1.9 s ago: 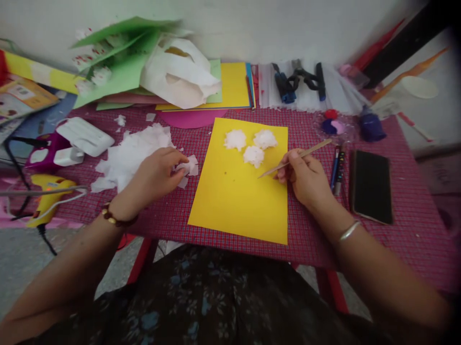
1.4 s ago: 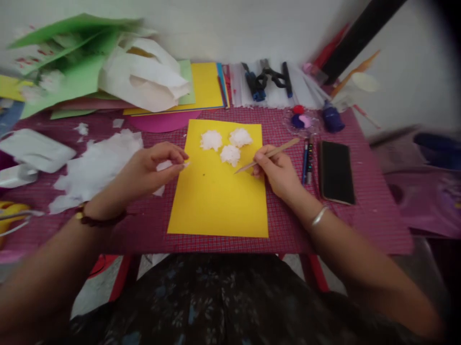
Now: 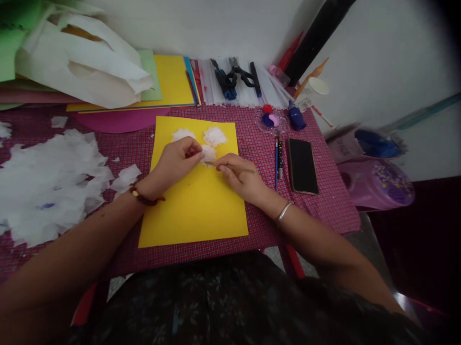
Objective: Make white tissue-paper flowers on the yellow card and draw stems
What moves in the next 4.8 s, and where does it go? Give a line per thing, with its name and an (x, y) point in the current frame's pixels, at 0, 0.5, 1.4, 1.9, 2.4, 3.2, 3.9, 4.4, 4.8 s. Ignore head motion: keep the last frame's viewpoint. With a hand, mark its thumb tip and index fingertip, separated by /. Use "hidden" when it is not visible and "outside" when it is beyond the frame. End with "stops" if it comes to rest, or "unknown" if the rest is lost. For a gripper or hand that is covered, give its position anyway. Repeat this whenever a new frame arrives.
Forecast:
wooden stick: (230, 167) (242, 164) (235, 160) (232, 161) (231, 160) (232, 160) stops
small white tissue square: hidden hidden (134, 175) (156, 154) (171, 161) (162, 172) (123, 157) stops
left hand: (202, 155)/(198, 155) (200, 153)/(198, 155) (137, 174)/(123, 178) (163, 158)/(161, 143) (180, 167)/(171, 161) (163, 169)/(164, 164) (122, 189)/(123, 193) (127, 190)/(120, 196) (119, 166)/(110, 169)
right hand: (219, 167)/(211, 170) (225, 163)/(219, 168) (218, 158)/(221, 166) (216, 159)/(219, 165) (218, 160)/(214, 161) stops

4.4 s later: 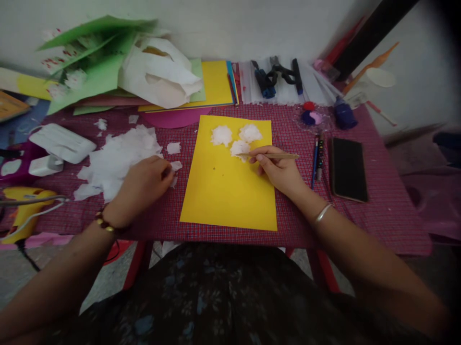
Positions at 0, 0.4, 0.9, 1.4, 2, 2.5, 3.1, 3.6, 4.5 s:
wooden stick: (268, 155) (269, 154) (268, 153) (273, 153) (253, 168) (283, 153) (294, 139) (296, 139) (281, 146)
small white tissue square: hidden (174, 151) (230, 161) (237, 156) (238, 147) (239, 147) hidden hidden hidden
left hand: (173, 174)/(168, 178) (174, 151)/(167, 154) (232, 160)/(229, 161) (232, 155)/(230, 153) (231, 151)/(229, 150) (231, 147)/(229, 150) (238, 152)/(238, 146) (242, 163)/(241, 167) (186, 190)/(190, 183)
right hand: (254, 155)/(250, 156) (253, 153)/(250, 155) (253, 150)/(251, 154) (261, 149)/(256, 156) (249, 170)/(240, 171) (264, 152)/(258, 160) (281, 130)/(276, 143) (281, 129)/(276, 143) (267, 141)/(264, 151)

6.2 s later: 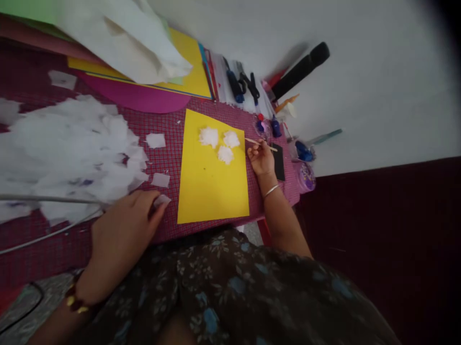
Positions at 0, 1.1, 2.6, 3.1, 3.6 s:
yellow hot glue gun: outside outside hidden hidden (209, 161)
left hand: (163, 201)/(159, 202) (171, 152)/(163, 167) unknown
right hand: (262, 137)/(261, 142) (260, 147)/(251, 151) (257, 148)/(253, 150) (257, 139)/(255, 146) (254, 141)/(253, 148)

